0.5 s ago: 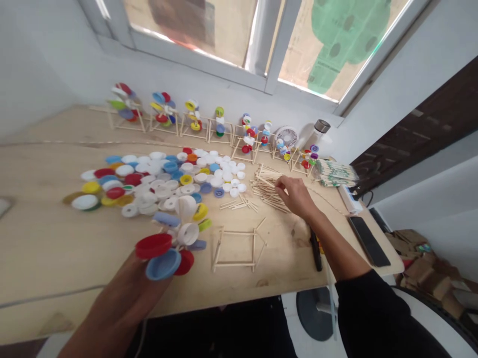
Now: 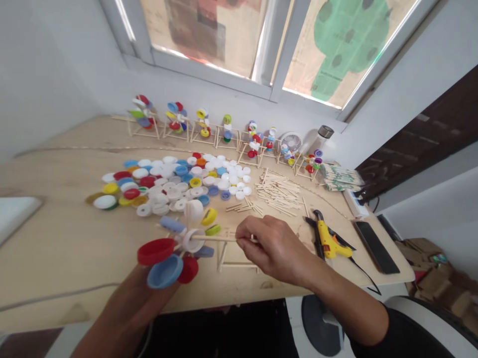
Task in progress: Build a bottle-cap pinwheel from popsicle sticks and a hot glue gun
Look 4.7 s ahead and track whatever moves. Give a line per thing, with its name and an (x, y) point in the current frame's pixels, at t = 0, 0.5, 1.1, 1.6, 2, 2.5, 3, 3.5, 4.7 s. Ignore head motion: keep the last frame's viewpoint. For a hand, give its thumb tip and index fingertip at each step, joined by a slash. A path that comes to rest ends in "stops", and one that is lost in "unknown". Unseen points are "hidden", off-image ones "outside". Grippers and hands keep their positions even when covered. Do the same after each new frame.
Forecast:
multicolored bottle-cap pinwheel rotor: hidden hidden (204, 257) (220, 260) (216, 266) (223, 270) (236, 272) (263, 251) (249, 246)
thin wooden axle stick: (217, 239) (218, 248) (222, 253) (226, 259) (225, 265) (226, 267) (235, 268) (259, 251) (247, 244)
right hand: (241, 240)/(239, 247) (239, 249)/(238, 258) (243, 258)/(248, 279) (244, 268)/(245, 287) (248, 273)/(246, 286) (248, 271)/(242, 298) (258, 277)/(250, 280) (281, 257)/(274, 260) (268, 246)/(261, 246)

